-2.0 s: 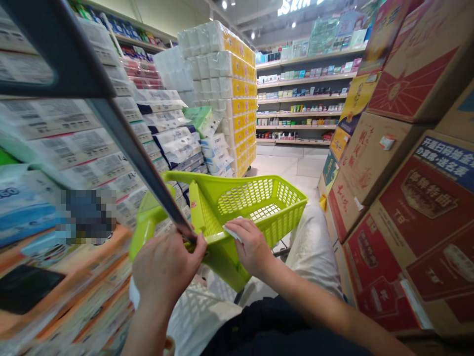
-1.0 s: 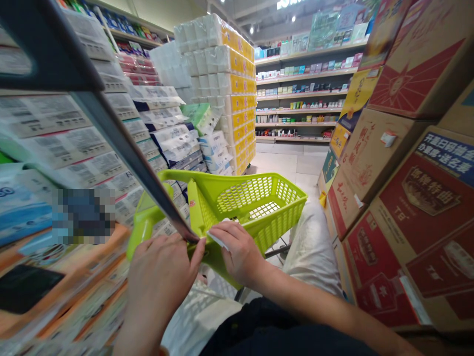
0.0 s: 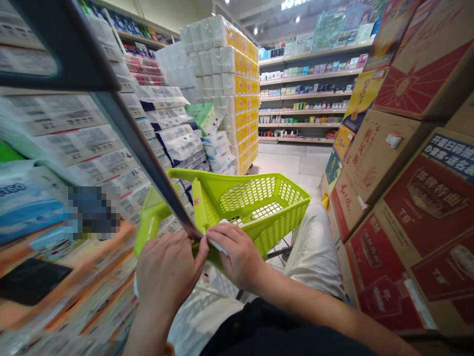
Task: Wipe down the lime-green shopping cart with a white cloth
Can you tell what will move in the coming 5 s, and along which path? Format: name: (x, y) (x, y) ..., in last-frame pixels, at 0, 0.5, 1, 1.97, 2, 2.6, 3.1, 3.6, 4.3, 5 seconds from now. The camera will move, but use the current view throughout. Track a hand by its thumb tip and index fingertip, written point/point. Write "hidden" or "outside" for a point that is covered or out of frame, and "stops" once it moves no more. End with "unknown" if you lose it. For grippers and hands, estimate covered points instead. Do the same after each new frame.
white cloth: (217, 241) (220, 240) (228, 235) (230, 235) (228, 238) (232, 238) (240, 232) (243, 229) (232, 233) (240, 241)
right hand: (222, 246)/(204, 236) (226, 247)/(208, 234) (234, 244)/(217, 229) (238, 243)/(222, 231) (235, 246)/(220, 234) (239, 247)/(225, 237) (244, 239)/(231, 226) (248, 236)/(234, 224) (240, 240)/(223, 227) (245, 251)/(232, 238)

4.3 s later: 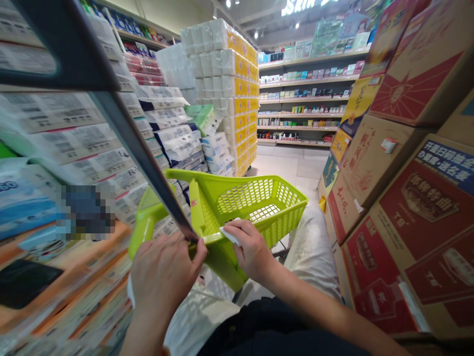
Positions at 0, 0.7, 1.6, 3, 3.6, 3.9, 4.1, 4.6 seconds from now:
white cloth: (230, 235) (237, 243) (234, 247) (230, 252) (243, 237) (235, 229) (247, 232) (238, 232)
left hand: (205, 240)/(189, 246) (204, 239)/(189, 245) (202, 239)/(187, 247) (199, 241)/(185, 248) (180, 246)/(166, 233) (230, 245)/(230, 223) (231, 246)/(230, 228) (229, 248)/(231, 229)
right hand: (237, 242)/(221, 229) (243, 253)/(229, 240) (239, 255)/(225, 240) (236, 257)/(221, 244) (248, 246)/(235, 234) (243, 239)/(229, 225) (250, 236)/(235, 224) (247, 240)/(231, 227)

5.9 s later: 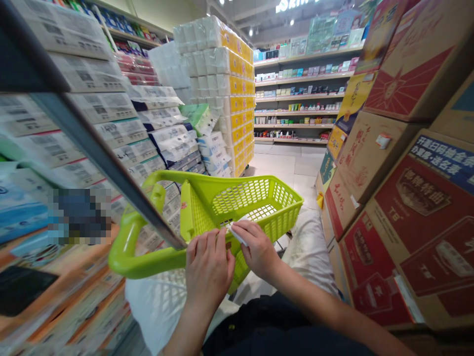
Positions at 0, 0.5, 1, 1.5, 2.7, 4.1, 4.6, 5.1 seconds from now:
white cloth: (237, 233) (239, 232) (244, 230) (248, 227) (237, 245) (248, 228) stops
right hand: (245, 241)/(228, 227) (246, 238)/(230, 226) (249, 237)/(232, 224) (254, 236)/(238, 222) (242, 250)/(230, 238) (251, 234)/(237, 223) stops

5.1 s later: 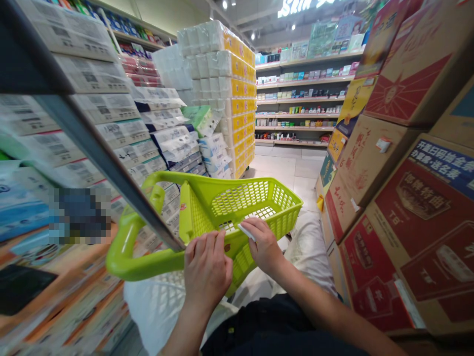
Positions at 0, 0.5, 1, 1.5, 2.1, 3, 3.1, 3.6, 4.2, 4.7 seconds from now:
white cloth: (246, 231) (242, 234) (239, 236) (243, 231) (250, 227) (251, 227) (254, 226) (249, 231) stops
left hand: (222, 252)/(226, 232) (222, 253)/(226, 232) (221, 253)/(226, 232) (221, 253)/(227, 232) (221, 253)/(226, 233) (221, 253)/(225, 234) (221, 252)/(225, 234) (221, 252)/(224, 234) (218, 254)/(224, 234) (235, 246)/(236, 225)
right hand: (251, 238)/(236, 225) (251, 238)/(235, 227) (247, 240)/(230, 229) (251, 236)/(236, 226) (254, 233)/(239, 224) (258, 234)/(242, 224) (259, 232)/(243, 224) (254, 236)/(239, 226) stops

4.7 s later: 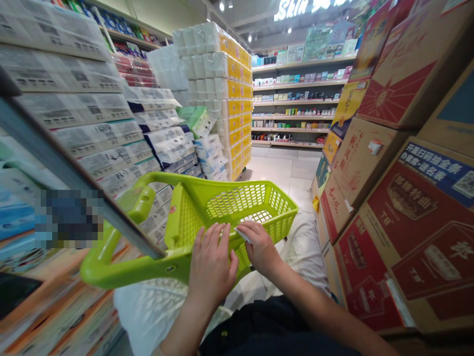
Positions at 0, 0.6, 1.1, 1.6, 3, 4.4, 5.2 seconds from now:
white cloth: (242, 234) (249, 232) (252, 232) (250, 231) (252, 235) (256, 242) (253, 244)
right hand: (249, 241)/(233, 229) (254, 236)/(239, 226) (256, 236)/(242, 227) (254, 237)/(240, 228) (253, 240)/(240, 230) (259, 244)/(248, 234) (257, 246)/(246, 237)

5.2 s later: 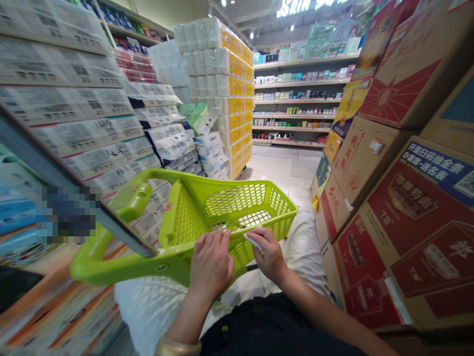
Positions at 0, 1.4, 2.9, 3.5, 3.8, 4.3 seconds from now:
white cloth: (253, 241) (258, 238) (251, 229) (249, 231) (254, 226) (256, 228)
right hand: (257, 243)/(246, 234) (260, 239)/(249, 230) (256, 234)/(241, 224) (259, 239)/(241, 225) (260, 230)/(243, 217) (260, 232)/(246, 222)

